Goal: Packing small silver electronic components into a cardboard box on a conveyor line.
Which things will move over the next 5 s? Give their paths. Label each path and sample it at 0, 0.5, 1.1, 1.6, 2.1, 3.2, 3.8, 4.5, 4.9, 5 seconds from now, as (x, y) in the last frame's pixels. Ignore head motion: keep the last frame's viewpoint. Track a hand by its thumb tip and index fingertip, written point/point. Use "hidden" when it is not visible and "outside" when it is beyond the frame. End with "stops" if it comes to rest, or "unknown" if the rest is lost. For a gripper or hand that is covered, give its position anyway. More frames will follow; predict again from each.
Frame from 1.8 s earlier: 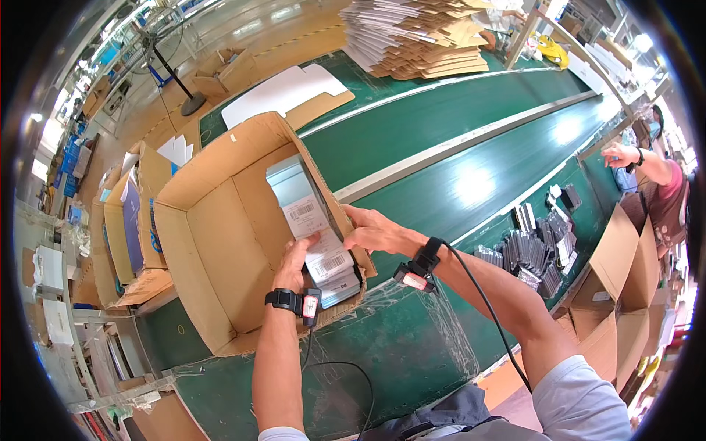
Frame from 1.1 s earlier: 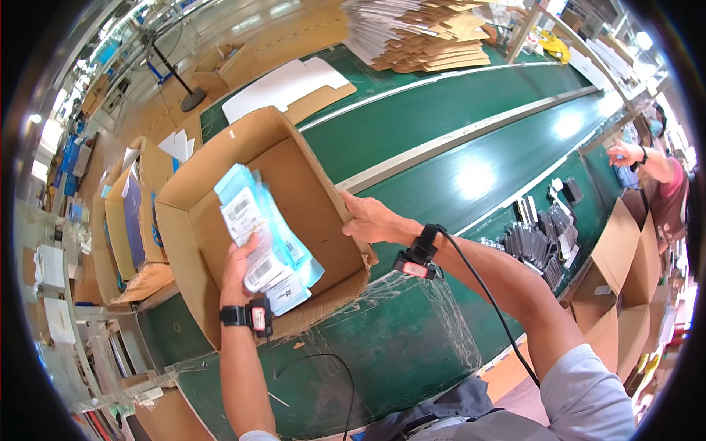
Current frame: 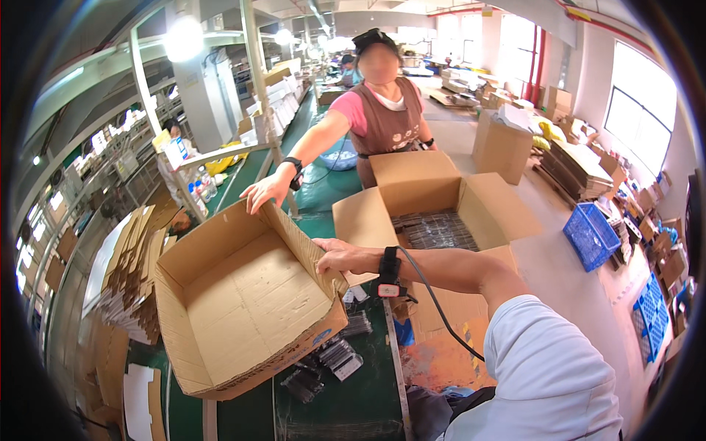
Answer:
shallow open cardboard box: (249, 298) (284, 202) (321, 131) stops
left hand: outside outside outside outside outside outside outside (401, 387)/(402, 382) (444, 363)/(448, 365) (453, 363)/(457, 362)
right hand: (318, 271)/(303, 251) (380, 178)/(371, 180) (325, 402)/(315, 395) outside outside outside outside outside outside (329, 428)/(325, 424)

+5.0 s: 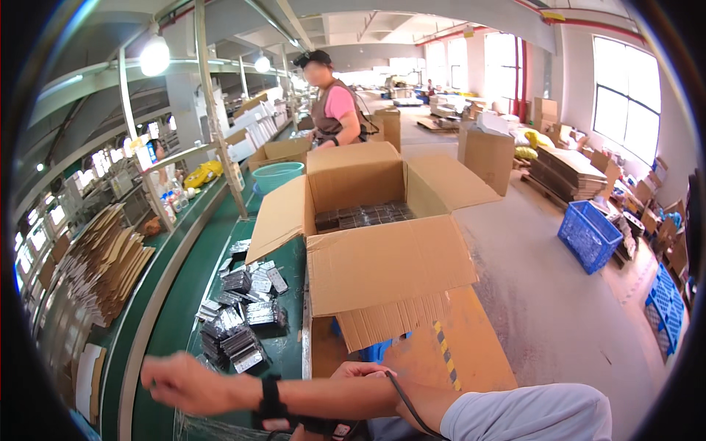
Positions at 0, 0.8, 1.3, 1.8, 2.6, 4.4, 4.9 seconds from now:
bundle of silver components: hidden hidden hidden hidden (338, 213) (324, 206) (387, 317)
left hand: (378, 376)/(387, 376) (372, 365)/(401, 339) (336, 397)/(341, 385) (229, 383)/(251, 371) (333, 283)/(320, 261) (357, 281)/(340, 258) (384, 395)/(373, 380)
right hand: (159, 392)/(152, 382) (222, 244)/(223, 240) (282, 246)/(283, 234) (275, 257)/(275, 245) (407, 260)/(405, 236) (337, 221)/(329, 201) (417, 328)/(391, 298)

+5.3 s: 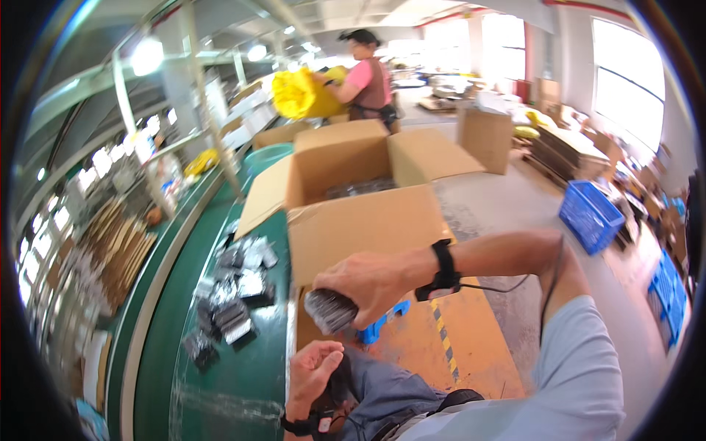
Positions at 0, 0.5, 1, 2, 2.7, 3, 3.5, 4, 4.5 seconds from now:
bundle of silver components: (331, 310) (234, 307) (214, 339) (235, 339) (237, 342) (218, 343) (216, 339) (198, 266) (216, 275)
thin rubber band: hidden hidden (203, 338) (228, 335) (156, 346) (129, 348) stops
left hand: (338, 353)/(339, 347) (236, 338)/(230, 314) (224, 347)/(228, 334) (231, 354)/(244, 339) (256, 349)/(264, 329) (235, 350)/(236, 332) (237, 351)/(229, 334) (216, 351)/(226, 336) (228, 347)/(239, 336)
right hand: (359, 322)/(329, 293) (249, 319)/(246, 292) (221, 330)/(230, 327) (242, 334)/(237, 326) (185, 312)/(182, 308) (175, 310)/(166, 295) (243, 353)/(218, 327) (209, 275)/(205, 255) (232, 291)/(215, 263)

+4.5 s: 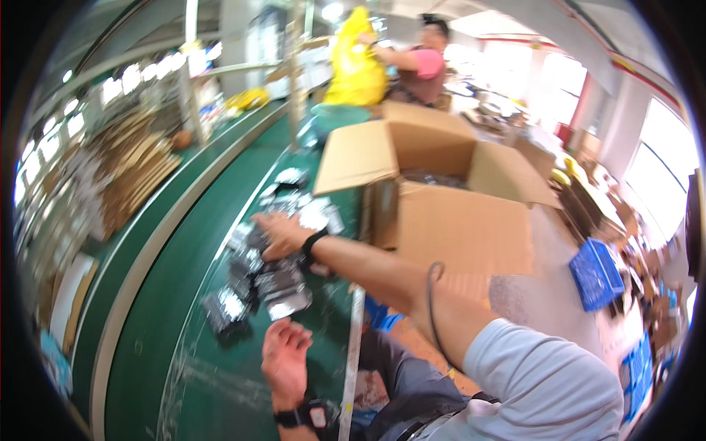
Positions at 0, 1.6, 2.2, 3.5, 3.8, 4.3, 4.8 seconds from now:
left hand: (272, 335)/(286, 322) (257, 334)/(276, 349) (260, 332)/(279, 346) (264, 336)/(280, 349) (267, 332)/(280, 342) (266, 333)/(281, 344) (266, 337)/(281, 349)
right hand: (270, 257)/(256, 217) (308, 340)/(323, 336) (310, 338)/(323, 334) (308, 335)/(316, 330) (308, 335)/(320, 333) (307, 337)/(321, 333) (310, 341)/(323, 336)

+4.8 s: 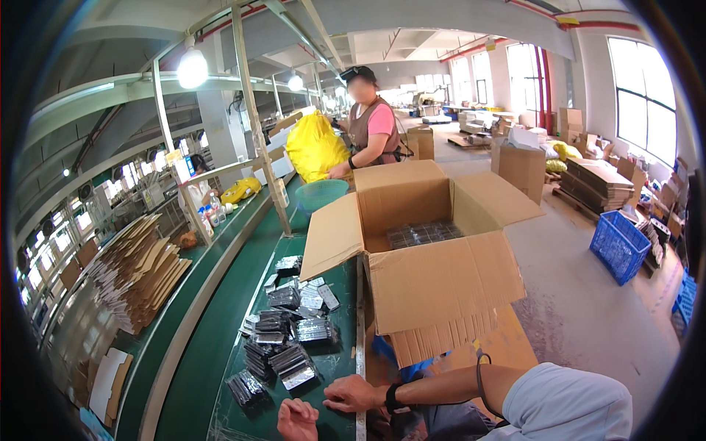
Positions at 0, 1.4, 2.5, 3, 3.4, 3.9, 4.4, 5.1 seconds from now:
right hand: (327, 404)/(338, 398) (328, 405)/(339, 399) (328, 404)/(337, 398) (326, 405)/(338, 399) (325, 405)/(338, 399) (326, 405)/(338, 400) (331, 406)/(338, 400) (442, 436)/(420, 426)

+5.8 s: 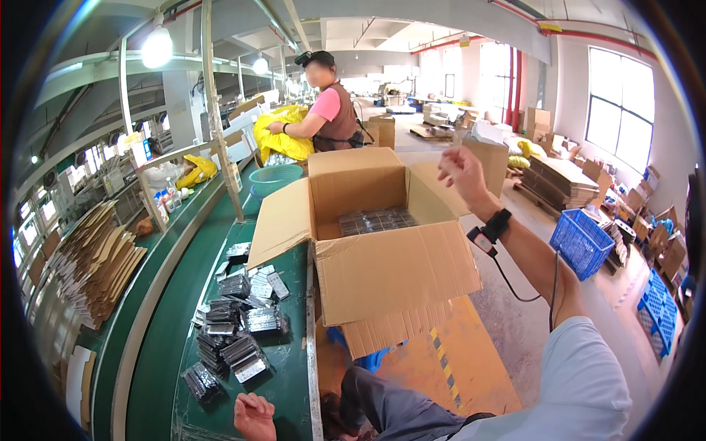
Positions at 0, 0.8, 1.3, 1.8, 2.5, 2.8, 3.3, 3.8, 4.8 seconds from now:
left hand: (236, 400)/(252, 408) (235, 402)/(253, 412) (332, 422)/(347, 425) (313, 415)/(334, 413) (313, 420)/(336, 418) (300, 409)/(322, 409) (307, 417)/(329, 414) (307, 412)/(328, 409) (288, 411)/(311, 408)
right hand: (442, 161)/(441, 155) (394, 260)/(407, 239) (390, 263)/(401, 240) (390, 260)/(404, 239) (394, 262)/(409, 241) (385, 247)/(401, 226) (390, 261)/(403, 239) (390, 259)/(404, 238) (493, 127)/(499, 115)

